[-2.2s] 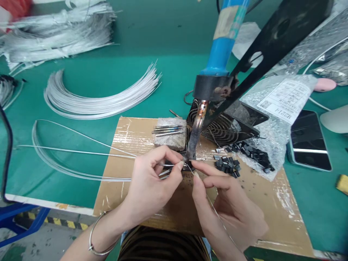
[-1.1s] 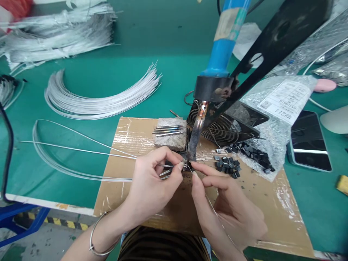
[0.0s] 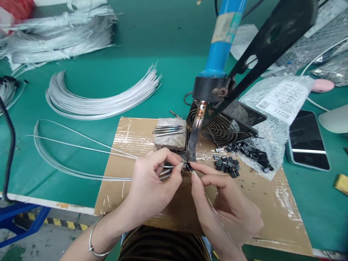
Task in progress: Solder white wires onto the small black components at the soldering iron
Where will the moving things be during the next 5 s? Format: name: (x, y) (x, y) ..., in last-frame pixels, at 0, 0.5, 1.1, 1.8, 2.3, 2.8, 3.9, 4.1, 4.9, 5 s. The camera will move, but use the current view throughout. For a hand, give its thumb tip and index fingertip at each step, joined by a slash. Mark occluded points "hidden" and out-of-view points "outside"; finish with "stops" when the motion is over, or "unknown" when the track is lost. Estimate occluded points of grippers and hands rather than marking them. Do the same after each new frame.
pair of white wires: (106, 152) (95, 176) hidden hidden hidden hidden hidden hidden hidden hidden
small black component: (189, 166) (172, 168) stops
pair of white wires: hidden hidden hidden hidden (96, 107) (61, 143) (106, 161) (108, 162) (115, 163) (116, 163)
thin silver solder wire: (213, 207) (265, 214) (270, 212) (267, 210) (266, 207) (272, 219) (207, 209) (209, 211) (217, 217) (216, 218)
left hand: (179, 165)/(181, 173) (161, 170)/(166, 173) (132, 107)/(133, 106) (133, 103)/(133, 99) (123, 94)/(126, 99) (112, 167)/(106, 179) (158, 196)/(152, 209) (161, 198)/(159, 210) (179, 195)/(174, 203) (179, 195)/(176, 204)
right hand: (194, 177)/(195, 186) (242, 172)/(243, 181) (248, 173)/(250, 183) (244, 174)/(248, 183) (242, 173)/(247, 181) (248, 185)/(240, 189) (182, 198)/(187, 213) (185, 204)/(189, 221) (189, 190)/(185, 203) (185, 189)/(186, 206)

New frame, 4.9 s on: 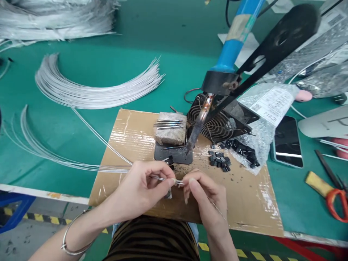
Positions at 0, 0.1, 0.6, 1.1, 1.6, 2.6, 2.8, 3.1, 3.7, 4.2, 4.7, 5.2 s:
pair of white wires: (115, 152) (116, 152) (117, 153) (119, 154) (120, 153) (122, 151) (121, 151) (122, 151) (123, 152) (123, 154) (122, 156) (123, 156)
thin silver solder wire: (212, 203) (211, 204) (215, 190) (213, 202) (214, 197) (214, 196) (215, 196) (219, 194) (221, 192) (217, 199) (215, 200) (214, 200)
left hand: (178, 184)/(173, 191) (178, 184)/(174, 192) (178, 186)/(174, 195) (176, 177)/(171, 184) (177, 178)/(171, 188) (178, 179)/(173, 190) (178, 178)/(173, 189) (176, 178)/(173, 189) (177, 178)/(175, 189) (178, 176)/(176, 183) stops
right hand: (187, 179)/(182, 192) (183, 179)/(183, 195) (195, 172)/(195, 188) (182, 181)/(177, 178) (184, 180)/(181, 185) (186, 181)/(181, 188) (186, 180)/(182, 183) (187, 179)/(182, 186) (188, 177)/(183, 185) (192, 178)/(183, 176) (187, 180)/(184, 181) (187, 179)/(183, 179)

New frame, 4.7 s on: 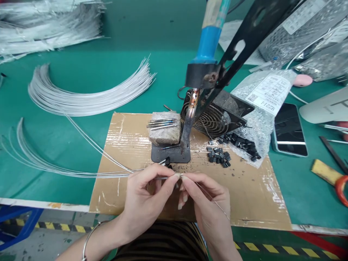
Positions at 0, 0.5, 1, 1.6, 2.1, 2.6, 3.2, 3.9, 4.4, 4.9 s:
small black component: hidden hidden hidden hidden hidden hidden hidden (224, 164) (224, 165) (219, 171)
thin silver solder wire: (213, 200) (212, 200) (212, 200) (214, 197) (219, 195) (215, 197) (219, 190) (265, 201) (265, 203) (257, 200)
left hand: (175, 176)/(177, 185) (174, 177)/(175, 184) (173, 178)/(177, 184) (176, 178)/(179, 184) (177, 179)/(179, 188) (176, 178)/(178, 186) (176, 176)/(181, 183) (176, 172)/(180, 177) stops
right hand: (184, 180)/(180, 182) (183, 179)/(180, 180) (183, 180)/(180, 181) (187, 181)/(184, 186) (185, 181)/(185, 191) (186, 179)/(182, 184) (186, 178)/(182, 182) (229, 161)/(231, 166) (230, 163)/(234, 165) (219, 170)/(220, 166)

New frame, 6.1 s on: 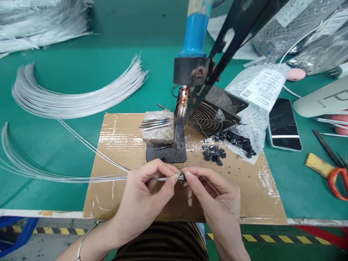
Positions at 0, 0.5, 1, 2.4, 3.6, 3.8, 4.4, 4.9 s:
pair of white wires: (109, 160) (110, 159) (108, 155) (106, 151) stops
small black component: (183, 178) (185, 173) (180, 162) (178, 153) stops
thin silver solder wire: (221, 197) (221, 201) (211, 195) (207, 189) (206, 192) stops
left hand: (178, 177)/(180, 187) (177, 175)/(180, 183) (172, 163)/(173, 170) (170, 154)/(172, 159) stops
right hand: (185, 174)/(184, 174) (207, 173)/(186, 164) (202, 174)/(202, 193) (187, 168)/(192, 178) (185, 169)/(190, 178) stops

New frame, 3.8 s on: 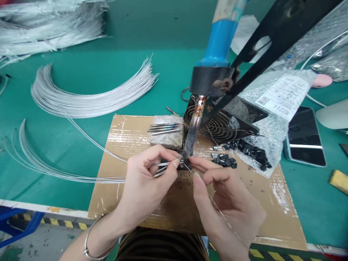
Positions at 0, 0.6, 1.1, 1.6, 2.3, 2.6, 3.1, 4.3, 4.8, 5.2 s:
right hand: (194, 178)/(199, 191) (194, 177)/(200, 189) (194, 177)/(198, 189) (193, 177)/(199, 189) (192, 177)/(196, 188) (191, 179)/(196, 188) (192, 178)/(195, 188) (191, 176)/(193, 187) stops

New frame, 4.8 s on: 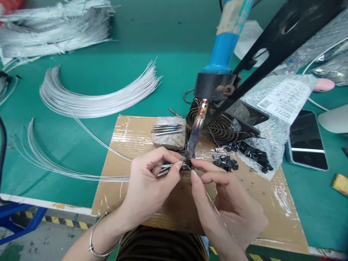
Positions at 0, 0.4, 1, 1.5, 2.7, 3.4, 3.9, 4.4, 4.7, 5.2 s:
pair of white wires: (120, 155) (120, 155) (119, 155) (119, 156) (118, 158) (113, 163) (107, 166) (88, 175) stops
small black component: (189, 165) (189, 165) (189, 165) (189, 165) (189, 166) (179, 172) (171, 168) (170, 160) stops
thin silver solder wire: (215, 207) (214, 206) (213, 206) (212, 206) (219, 207) hidden hidden hidden hidden (286, 222)
left hand: (181, 164)/(183, 170) (180, 164)/(182, 171) (181, 165)/(181, 172) (180, 166)/(182, 172) (181, 167)/(183, 174) (170, 172)/(173, 178) (160, 172)/(169, 175) (140, 142)/(141, 141) (130, 103)/(132, 105) (131, 106)/(133, 109)
right hand: (194, 177)/(196, 186) (193, 174)/(196, 184) (192, 175)/(195, 182) (192, 173)/(194, 179) (198, 174)/(201, 178) (281, 182)/(242, 171) (282, 183)/(244, 175) (281, 181)/(242, 177) (282, 180)/(243, 178) (272, 177)/(239, 178)

